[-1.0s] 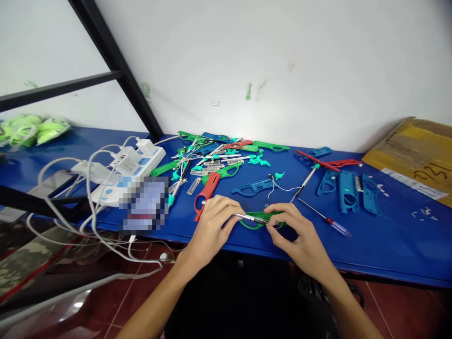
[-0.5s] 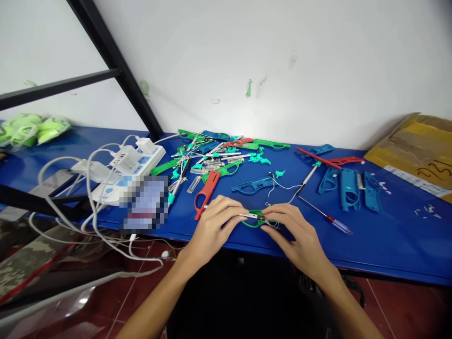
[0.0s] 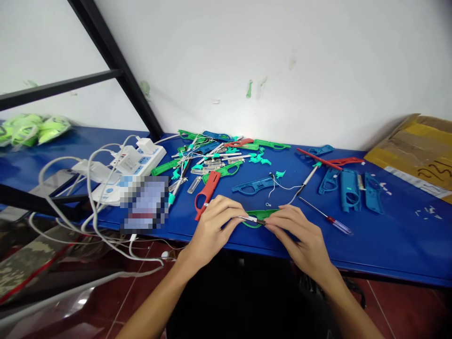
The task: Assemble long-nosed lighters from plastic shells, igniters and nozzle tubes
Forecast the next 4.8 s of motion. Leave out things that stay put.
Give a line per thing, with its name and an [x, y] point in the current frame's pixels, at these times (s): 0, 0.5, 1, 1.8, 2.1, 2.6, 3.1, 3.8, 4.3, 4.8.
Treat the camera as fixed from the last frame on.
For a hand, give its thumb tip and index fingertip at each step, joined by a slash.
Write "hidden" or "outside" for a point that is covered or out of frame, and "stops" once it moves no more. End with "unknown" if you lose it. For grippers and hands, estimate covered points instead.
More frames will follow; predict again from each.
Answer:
metal nozzle tube with wired igniter: [232, 214] [238, 216] [238, 217] [237, 217] [239, 219] [239, 219] [238, 221] [241, 219] [229, 219] [223, 211]
left hand: [245, 218]/[249, 217] [247, 227]/[261, 218] [246, 224]/[257, 219] [250, 224]/[259, 218] [250, 226]/[261, 218] [250, 226]/[261, 218] [253, 227]/[263, 218] [257, 231]/[267, 221] [243, 224]/[256, 223] [229, 214]/[252, 211]
right hand: [270, 226]/[264, 225] [272, 225]/[266, 220] [269, 223]/[265, 217] [269, 226]/[264, 220] [269, 224]/[265, 220] [269, 225]/[265, 219] [271, 223]/[264, 219] [271, 228]/[269, 228] [256, 228]/[261, 228] [270, 211]/[265, 204]

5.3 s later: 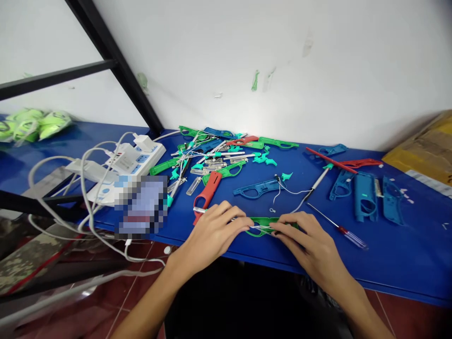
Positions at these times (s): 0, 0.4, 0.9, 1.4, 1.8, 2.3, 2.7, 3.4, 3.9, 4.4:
green lighter shell half: [266, 225] [262, 224] [258, 224] [256, 223] [254, 221] [252, 223] [254, 224] [254, 216] [249, 214] [249, 214]
metal nozzle tube with wired igniter: [226, 218] [220, 217] [218, 219] [217, 217] [214, 214] [209, 219] [212, 219] [212, 217] [214, 220] [213, 223]
left hand: [245, 224]/[252, 224] [241, 223]/[248, 222] [237, 221]/[248, 221] [234, 222]/[248, 220] [232, 218]/[244, 217] [229, 222]/[234, 221] [236, 220]/[238, 222] [235, 224]/[242, 223] [238, 228]/[244, 227] [238, 230]/[246, 230]
right hand: [279, 230]/[269, 225] [278, 234]/[266, 225] [259, 223]/[255, 223] [262, 225]/[256, 222] [261, 223]/[253, 220] [260, 223]/[251, 222] [260, 222]/[251, 222] [251, 220]/[249, 213] [252, 227]/[246, 225] [256, 230]/[245, 230]

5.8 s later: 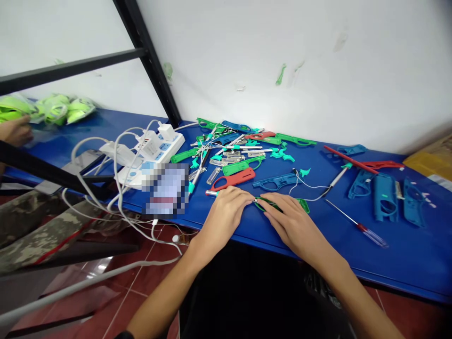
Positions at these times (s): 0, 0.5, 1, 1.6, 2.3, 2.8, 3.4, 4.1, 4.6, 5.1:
green lighter shell half: [275, 204] [275, 206] [275, 208] [273, 208] [272, 208] [272, 208] [275, 209] [277, 218] [283, 221] [283, 219]
metal nozzle tube with wired igniter: [232, 196] [230, 200] [229, 199] [228, 200] [224, 201] [224, 200] [228, 202] [233, 207] [238, 214] [239, 213]
left hand: [251, 200]/[257, 202] [248, 199]/[253, 202] [248, 200]/[252, 202] [246, 199]/[253, 204] [245, 201]/[249, 205] [242, 200]/[247, 203] [248, 201]/[254, 206] [251, 213]/[257, 215] [264, 220]/[264, 220] [263, 219]/[264, 219]
right hand: [267, 212]/[256, 202] [265, 214]/[254, 202] [265, 214]/[254, 201] [260, 211]/[252, 204] [256, 215]/[245, 204] [257, 214]/[244, 202] [257, 213]/[250, 204] [289, 230]/[280, 214] [296, 232]/[286, 221] [301, 235]/[286, 227]

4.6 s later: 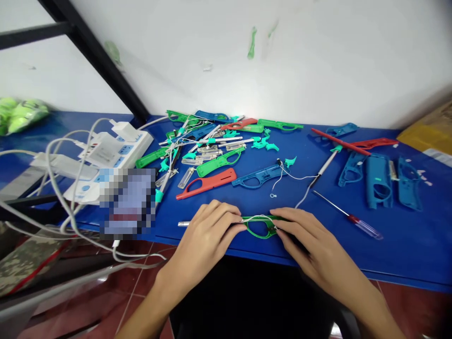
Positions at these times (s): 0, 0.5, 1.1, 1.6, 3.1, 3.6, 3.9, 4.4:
left hand: [244, 226]/[244, 225] [244, 224]/[245, 224] [247, 224]/[242, 225] [246, 223]/[241, 224] [240, 221]/[256, 214] [239, 221]/[255, 218] [238, 222]/[253, 220] [242, 222]/[250, 218]
right hand: [280, 235]/[269, 224] [287, 237]/[269, 231] [286, 234]/[265, 227] [278, 235]/[263, 226] [267, 220]/[257, 218] [265, 219]/[258, 219] [266, 218]/[257, 218] [263, 225]/[255, 222]

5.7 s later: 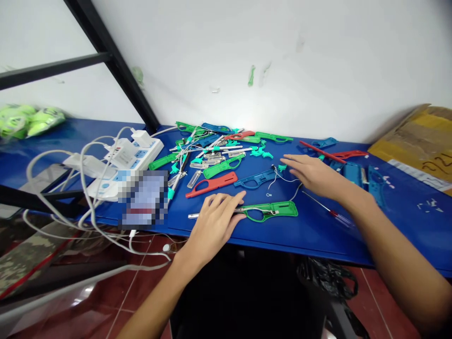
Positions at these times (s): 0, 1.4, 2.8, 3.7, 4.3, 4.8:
teal plastic trigger: [282, 168] [252, 210] [257, 212] [254, 214] stops
left hand: [244, 213]/[248, 193] [257, 213]/[264, 203] [260, 216]/[265, 206] [261, 217]/[260, 211] [263, 218]/[261, 216] [262, 217]/[262, 215]
right hand: [289, 171]/[279, 163] [276, 216]/[269, 211] [276, 214]/[271, 212] [277, 214]/[274, 214] [274, 219]/[269, 217] [273, 218]/[269, 217]

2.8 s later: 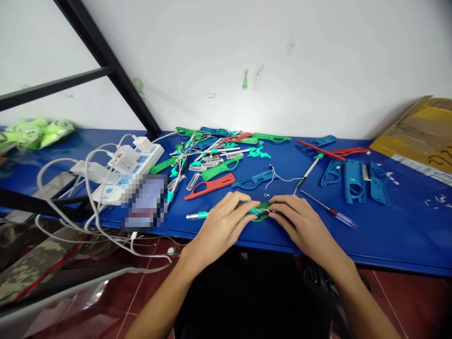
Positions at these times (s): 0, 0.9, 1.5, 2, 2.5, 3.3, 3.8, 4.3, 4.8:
left hand: [255, 216]/[261, 206] [258, 217]/[257, 211] [260, 218]/[258, 216] [259, 217]/[258, 214] [261, 220]/[260, 217] [258, 216]/[261, 214] [257, 218]/[260, 210] [253, 220]/[254, 214] [252, 219]/[257, 220]

